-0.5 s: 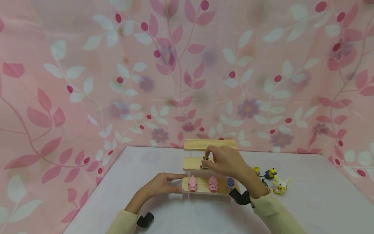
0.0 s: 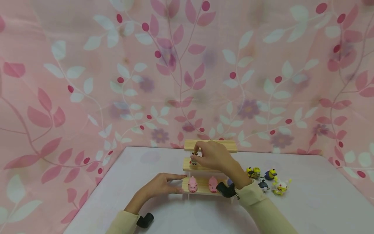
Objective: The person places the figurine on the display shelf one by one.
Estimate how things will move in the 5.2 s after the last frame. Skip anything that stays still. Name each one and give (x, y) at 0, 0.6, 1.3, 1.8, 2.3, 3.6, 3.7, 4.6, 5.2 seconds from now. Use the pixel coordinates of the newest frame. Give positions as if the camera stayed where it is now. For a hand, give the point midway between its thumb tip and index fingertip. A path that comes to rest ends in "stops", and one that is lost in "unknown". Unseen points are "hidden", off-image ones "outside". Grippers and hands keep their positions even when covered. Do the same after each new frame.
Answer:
right hand: (193, 157) (190, 157) (196, 158) (207, 162) (217, 165) (252, 175) (254, 177) (261, 182) (262, 185)

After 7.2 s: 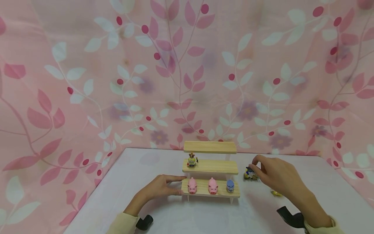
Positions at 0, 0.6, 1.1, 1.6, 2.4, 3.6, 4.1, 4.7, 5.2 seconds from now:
dark-hooded Kuromi figurine: (251, 172) (233, 169) (222, 164) (214, 163) stops
right hand: (251, 169) (233, 163) (222, 159) (213, 157) (209, 157) (220, 162) (226, 168) (235, 173) (247, 176)

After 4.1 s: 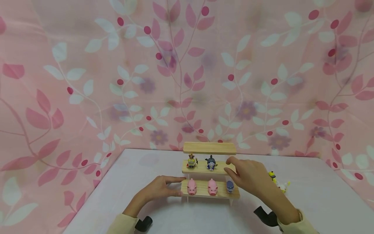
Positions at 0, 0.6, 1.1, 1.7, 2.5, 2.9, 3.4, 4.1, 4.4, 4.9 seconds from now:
right hand: (226, 169) (235, 174) (247, 177) (264, 181) (275, 186) (277, 187) (278, 190) (278, 192) (278, 191) (277, 187)

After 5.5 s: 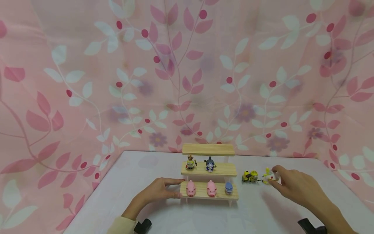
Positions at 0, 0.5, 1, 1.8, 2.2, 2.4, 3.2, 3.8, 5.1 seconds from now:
white and yellow long-eared figurine: (270, 177) (262, 170) (250, 163) (232, 163) (229, 163) stops
right hand: (270, 181) (260, 173) (250, 166) (232, 165) (229, 165) (228, 165) (229, 162) (238, 163) (247, 173)

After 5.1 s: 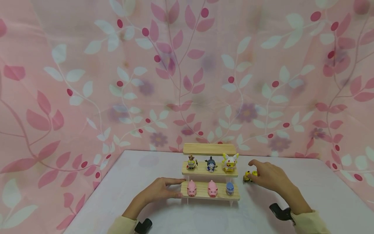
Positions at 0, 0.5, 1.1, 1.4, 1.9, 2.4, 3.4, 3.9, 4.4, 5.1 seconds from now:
yellow and black figurine: (247, 176) (247, 176) (248, 175) (248, 175) (248, 173) (251, 165) (244, 153) (230, 146) (213, 141) (194, 141)
right hand: (248, 173) (247, 175) (247, 178) (247, 178) (249, 175) (252, 167) (246, 157) (231, 149) (213, 144) (193, 142)

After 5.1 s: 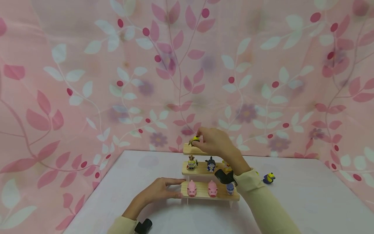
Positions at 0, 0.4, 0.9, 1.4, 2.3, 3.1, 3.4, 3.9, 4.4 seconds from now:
right hand: (194, 142) (190, 145) (188, 145) (188, 144) (196, 145) (212, 155) (219, 157) (228, 161) (239, 165)

